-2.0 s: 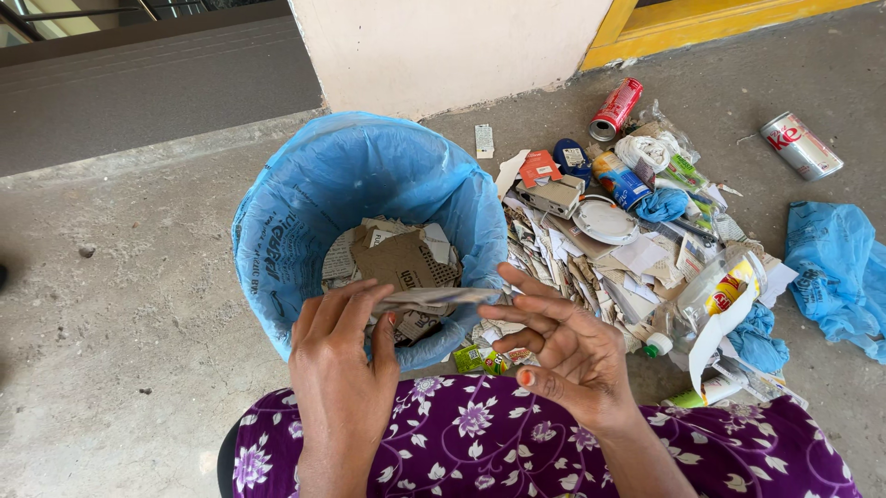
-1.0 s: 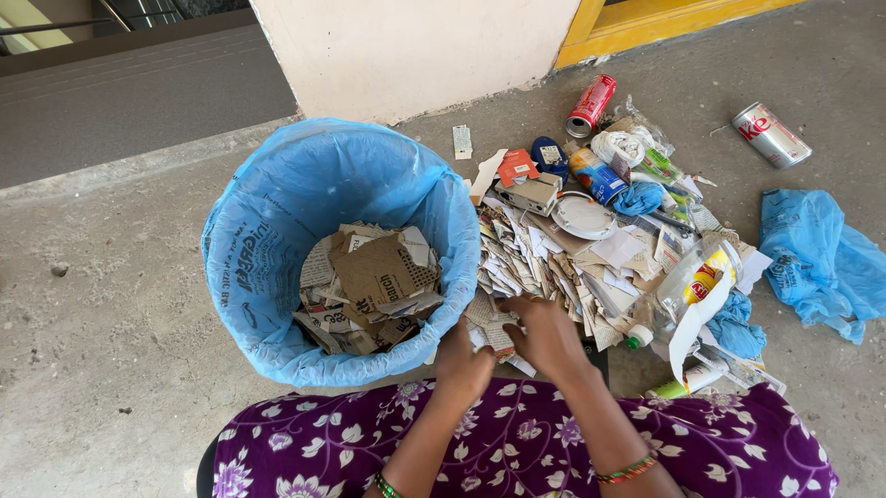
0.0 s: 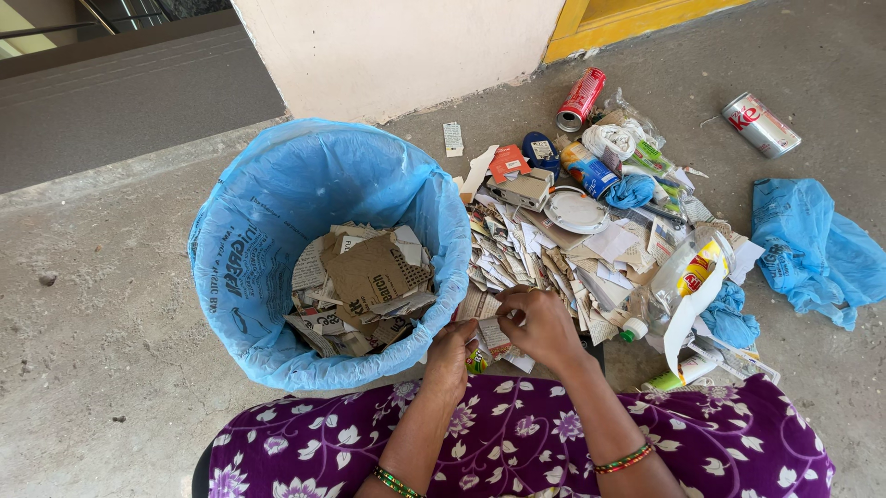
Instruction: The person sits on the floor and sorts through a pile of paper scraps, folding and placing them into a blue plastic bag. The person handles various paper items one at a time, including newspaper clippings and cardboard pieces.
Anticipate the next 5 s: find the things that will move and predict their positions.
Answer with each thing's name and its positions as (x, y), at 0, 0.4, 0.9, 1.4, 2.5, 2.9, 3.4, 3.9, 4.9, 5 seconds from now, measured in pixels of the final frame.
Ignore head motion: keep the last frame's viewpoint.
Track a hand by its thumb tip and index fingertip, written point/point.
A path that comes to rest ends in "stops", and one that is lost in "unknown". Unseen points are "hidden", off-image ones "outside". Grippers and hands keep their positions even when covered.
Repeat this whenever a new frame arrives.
newspaper clipping with pink logo: (483, 318) (497, 317) (555, 303) (426, 282) (373, 290) stops
left hand: (473, 320)/(471, 318) (470, 318)/(468, 307) (545, 354)/(523, 303) (421, 340)/(380, 286) (355, 337)/(344, 285) (489, 371)/(507, 327) (471, 361)/(461, 313) (470, 359)/(455, 299) (490, 339)/(450, 299) (494, 337)/(456, 298)
right hand: (505, 321)/(501, 308) (530, 320)/(521, 311) (604, 306)/(591, 292) (485, 357)/(473, 316) (476, 355)/(458, 317) (532, 341)/(519, 316) (500, 341)/(487, 308) (480, 325)/(469, 297) (502, 300)/(497, 296) (509, 300)/(505, 296)

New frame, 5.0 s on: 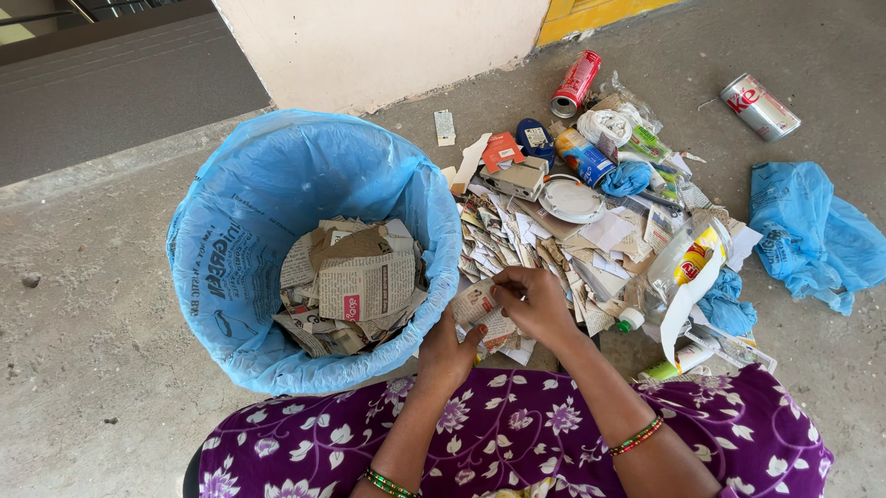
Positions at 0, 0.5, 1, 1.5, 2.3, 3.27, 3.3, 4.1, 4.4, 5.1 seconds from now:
newspaper clipping with red and blue stripe: (482, 310) (502, 301) (513, 317) (437, 324) (381, 313) stops
white handwritten note: hidden hidden hidden hidden hidden hidden hidden hidden (482, 322) (520, 299)
left hand: (485, 330)/(447, 292) (499, 329)/(491, 315) (487, 357)/(481, 355) (372, 346)/(371, 331) (316, 328)/(315, 307) (470, 356)/(480, 315) (467, 352)/(475, 310) (455, 357)/(443, 298) (469, 344)/(439, 298) (502, 335)/(487, 308)
right hand: (498, 293)/(495, 289) (520, 282)/(517, 276) (537, 294)/(537, 279) (469, 338)/(467, 309) (434, 366)/(426, 288) (506, 324)/(490, 300) (503, 325)/(488, 302) (471, 312)/(467, 296) (488, 300)/(486, 298) (553, 291)/(557, 287)

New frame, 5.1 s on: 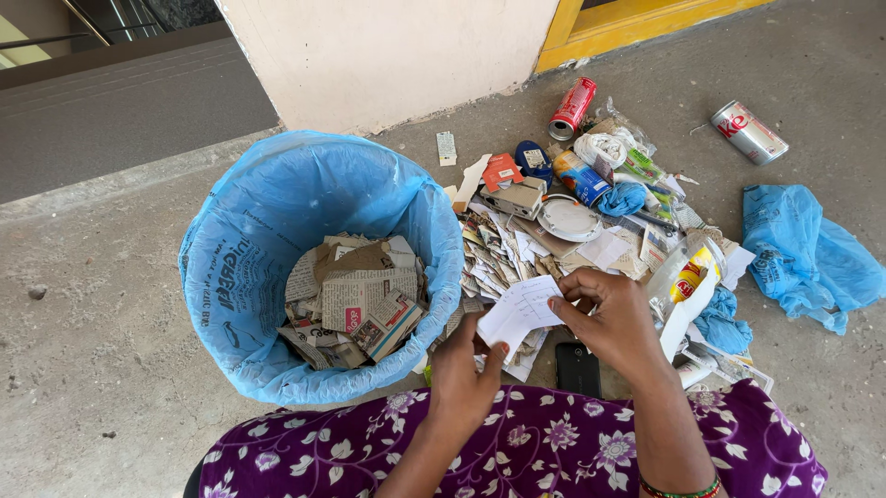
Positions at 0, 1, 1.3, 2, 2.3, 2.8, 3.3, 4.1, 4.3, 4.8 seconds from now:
white handwritten note: (521, 311) (405, 297) (374, 300) (309, 306) stops
newspaper clipping with teal headline and pictures: hidden hidden hidden hidden hidden hidden (477, 333) (476, 330) (487, 330) (529, 338)
left hand: (504, 345)/(490, 318) (345, 330)/(342, 318) (320, 332)/(310, 309) (482, 368)/(488, 338) (484, 337)/(480, 322) (465, 312)/(466, 314) (470, 325)/(459, 311) (472, 335)/(454, 308) (473, 338)/(455, 308) (497, 342)/(483, 310)
right hand: (553, 302)/(557, 298) (454, 364)/(456, 294) (443, 375)/(445, 277) (523, 319)/(510, 295) (503, 329)/(496, 314) (471, 334)/(489, 326) (493, 321)/(493, 321) (494, 326)/(496, 321) (513, 327)/(511, 325) (543, 322)/(535, 318)

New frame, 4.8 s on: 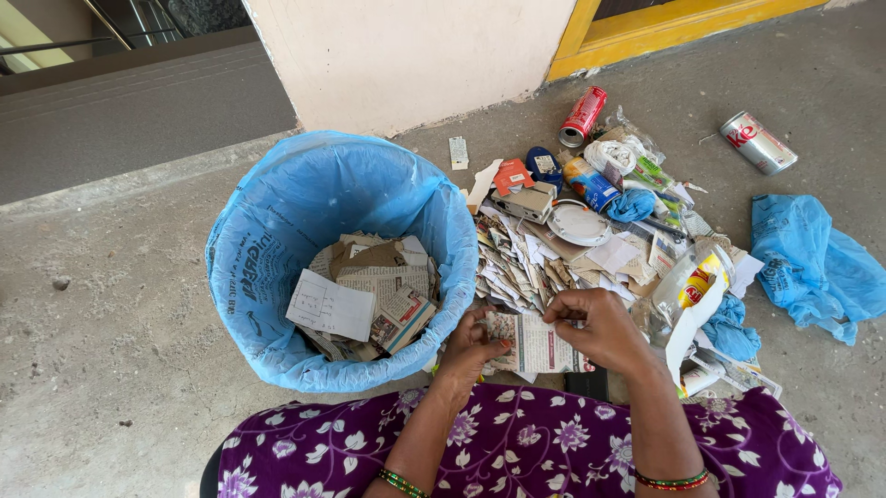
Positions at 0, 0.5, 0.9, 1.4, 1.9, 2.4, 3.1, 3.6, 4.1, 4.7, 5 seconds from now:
newspaper clipping with teal headline and pictures: (540, 343) (560, 344) (517, 344) (390, 316) (382, 295) stops
small white paper scrap: hidden hidden hidden hidden hidden hidden hidden (510, 339) (519, 339) (536, 338) (532, 344)
left hand: (510, 345)/(495, 314) (526, 362)/(522, 343) (455, 361)/(458, 354) (310, 348)/(316, 328) (319, 349)/(325, 324) (515, 376)/(532, 356) (490, 375)/(490, 328) (503, 361)/(483, 315) (513, 343)/(501, 347) (521, 352)/(512, 356) (515, 365)/(507, 359)
right hand: (556, 326)/(549, 322) (599, 325)/(599, 315) (575, 341)/(579, 341) (443, 297)/(439, 298) (478, 312)/(475, 311) (540, 339)/(533, 328) (515, 351)/(515, 348) (546, 341)/(535, 335) (539, 333)/(536, 320) (547, 331)/(546, 321) (546, 333)/(539, 319)

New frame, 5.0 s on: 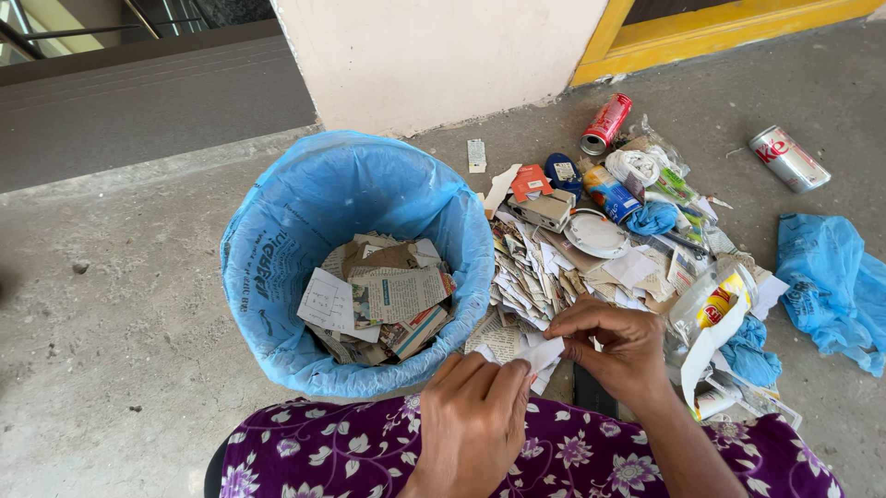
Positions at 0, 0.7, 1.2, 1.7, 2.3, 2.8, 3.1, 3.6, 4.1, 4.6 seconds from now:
small white paper scrap: (541, 354) (400, 310) (422, 313) stops
newspaper clipping with dense text: (496, 336) (496, 336) (496, 336) (496, 336) (496, 336) (496, 336) (498, 342) (491, 343) (500, 343) (528, 337)
left hand: (529, 378)/(521, 371) (370, 338)/(365, 313) (444, 359)/(444, 328) (496, 373)/(497, 347) (478, 375)/(474, 338) (478, 378)/(472, 338) (481, 375)/(477, 336) (480, 376)/(475, 331) (496, 376)/(473, 315) (509, 354)/(491, 334)
right hand: (560, 346)/(554, 332) (465, 369)/(448, 324) (531, 335)/(520, 311) (525, 360)/(516, 345) (498, 371)/(511, 347) (500, 369)/(511, 342) (499, 368)/(508, 336) (498, 368)/(508, 340) (523, 356)/(517, 343) (546, 330)/(542, 315)

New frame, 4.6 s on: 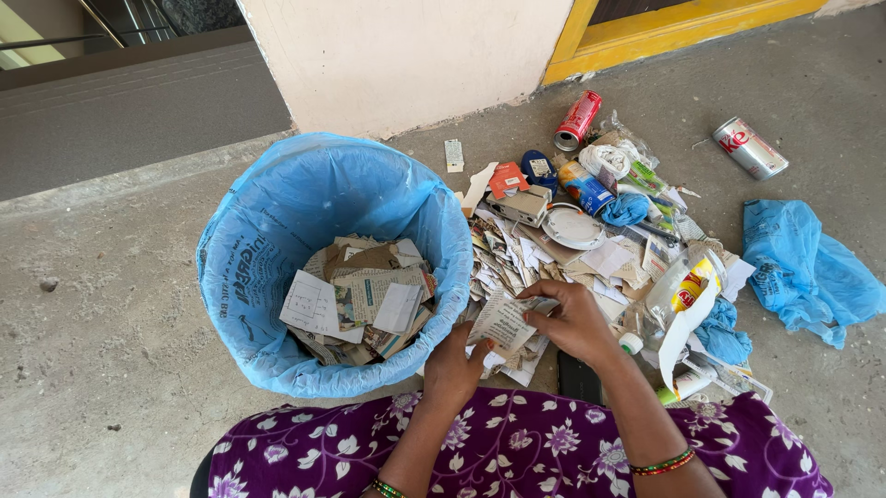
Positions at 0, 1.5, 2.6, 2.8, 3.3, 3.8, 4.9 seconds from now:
newspaper clipping with dense text: (507, 322) (339, 308) (355, 305) stops
white lined paper piece: hidden (467, 338) (467, 338) (470, 338) (476, 338) (514, 329) (451, 335)
left hand: (491, 342)/(473, 324) (313, 344)/(321, 299) (468, 344)/(449, 327) (466, 340)/(448, 326) (469, 342)/(448, 329) (500, 351)/(478, 317) (378, 351)/(392, 328)
right hand: (526, 316)/(522, 302) (481, 357)/(478, 281) (477, 359)/(482, 339) (473, 353)/(479, 333) (494, 330)/(494, 331) (533, 311)/(534, 302) (524, 324)/(513, 325)

